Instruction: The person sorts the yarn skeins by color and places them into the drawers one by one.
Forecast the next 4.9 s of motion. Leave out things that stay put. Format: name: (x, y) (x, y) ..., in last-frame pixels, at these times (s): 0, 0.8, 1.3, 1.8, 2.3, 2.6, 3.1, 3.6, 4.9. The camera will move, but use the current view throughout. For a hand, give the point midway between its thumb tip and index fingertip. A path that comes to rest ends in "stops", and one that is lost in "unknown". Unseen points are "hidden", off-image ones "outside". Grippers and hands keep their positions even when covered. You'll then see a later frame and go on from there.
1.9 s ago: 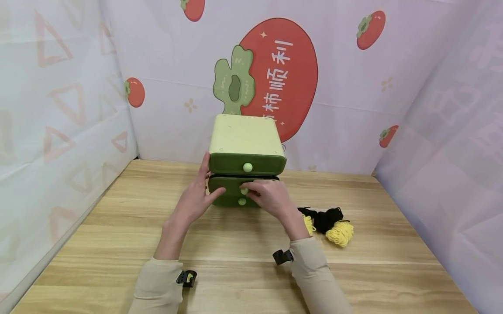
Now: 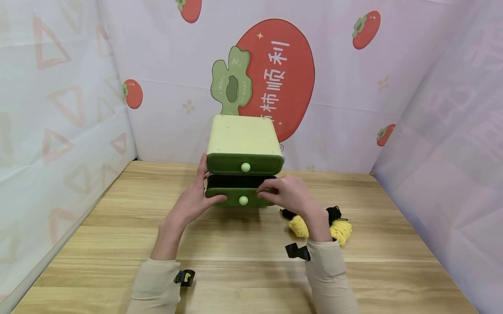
slim black yarn skein: (291, 214) (291, 214) (291, 214) (291, 214) (291, 214) (299, 213) (299, 211) (296, 205) (297, 184)
right hand: (259, 198) (281, 189) (288, 196) (292, 204) (293, 208) (295, 208) (302, 212) (298, 206) (298, 185)

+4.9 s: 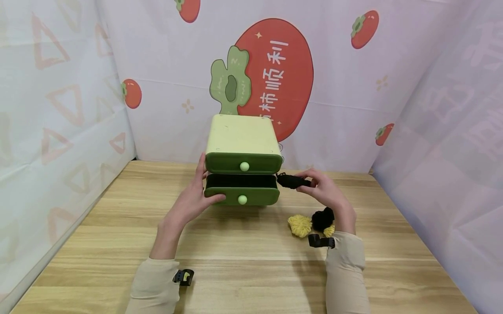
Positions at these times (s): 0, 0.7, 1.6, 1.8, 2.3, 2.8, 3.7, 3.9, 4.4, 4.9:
slim black yarn skein: (295, 181) (285, 179) (272, 178) (269, 178) (260, 179) (251, 180) hidden hidden hidden hidden
right hand: (297, 185) (287, 182) (277, 180) (274, 180) (265, 183) (257, 184) (243, 194) (244, 195) (251, 190) (260, 187)

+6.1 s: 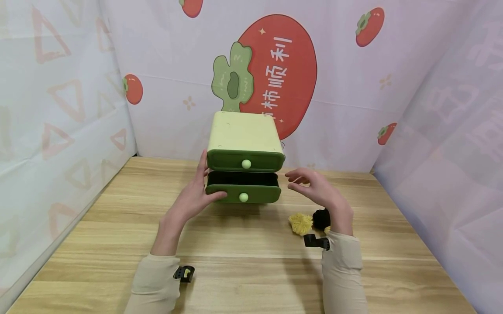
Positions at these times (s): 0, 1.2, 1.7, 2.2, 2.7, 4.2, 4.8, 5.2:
black yarn skein with loose loop: (322, 219) (322, 219) (322, 219) (322, 219) (323, 216) (305, 186) (292, 178) (284, 177)
right hand: (287, 183) (307, 191) (315, 199) (320, 211) (318, 211) (309, 180) (298, 172) (292, 171)

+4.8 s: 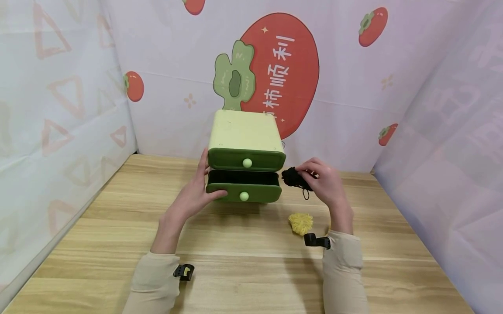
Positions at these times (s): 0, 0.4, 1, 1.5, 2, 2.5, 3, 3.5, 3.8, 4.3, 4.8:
black yarn skein with loose loop: (298, 179) (291, 177) (272, 177) (259, 178) (253, 179) (251, 179) hidden hidden hidden hidden hidden
right hand: (299, 172) (293, 171) (271, 173) (259, 174) (257, 176) (253, 178) (255, 182) (251, 186) (256, 183) (250, 185) (244, 190)

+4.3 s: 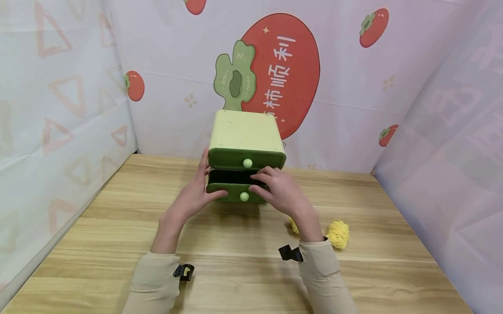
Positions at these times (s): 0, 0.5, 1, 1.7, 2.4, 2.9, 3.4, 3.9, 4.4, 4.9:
right hand: (251, 185) (244, 190) (252, 185) (255, 184) (241, 203) (243, 202) (243, 198) (245, 191) (244, 186) (245, 183)

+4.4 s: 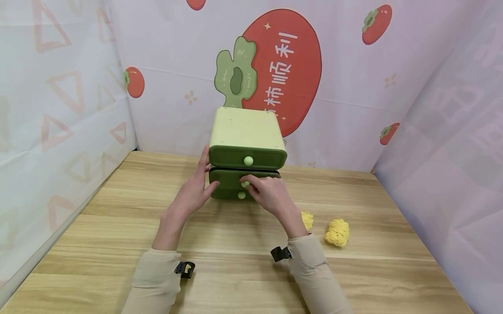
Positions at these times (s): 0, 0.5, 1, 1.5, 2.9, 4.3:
right hand: (244, 184) (246, 181) (242, 186) (240, 195) (242, 197) (242, 210)

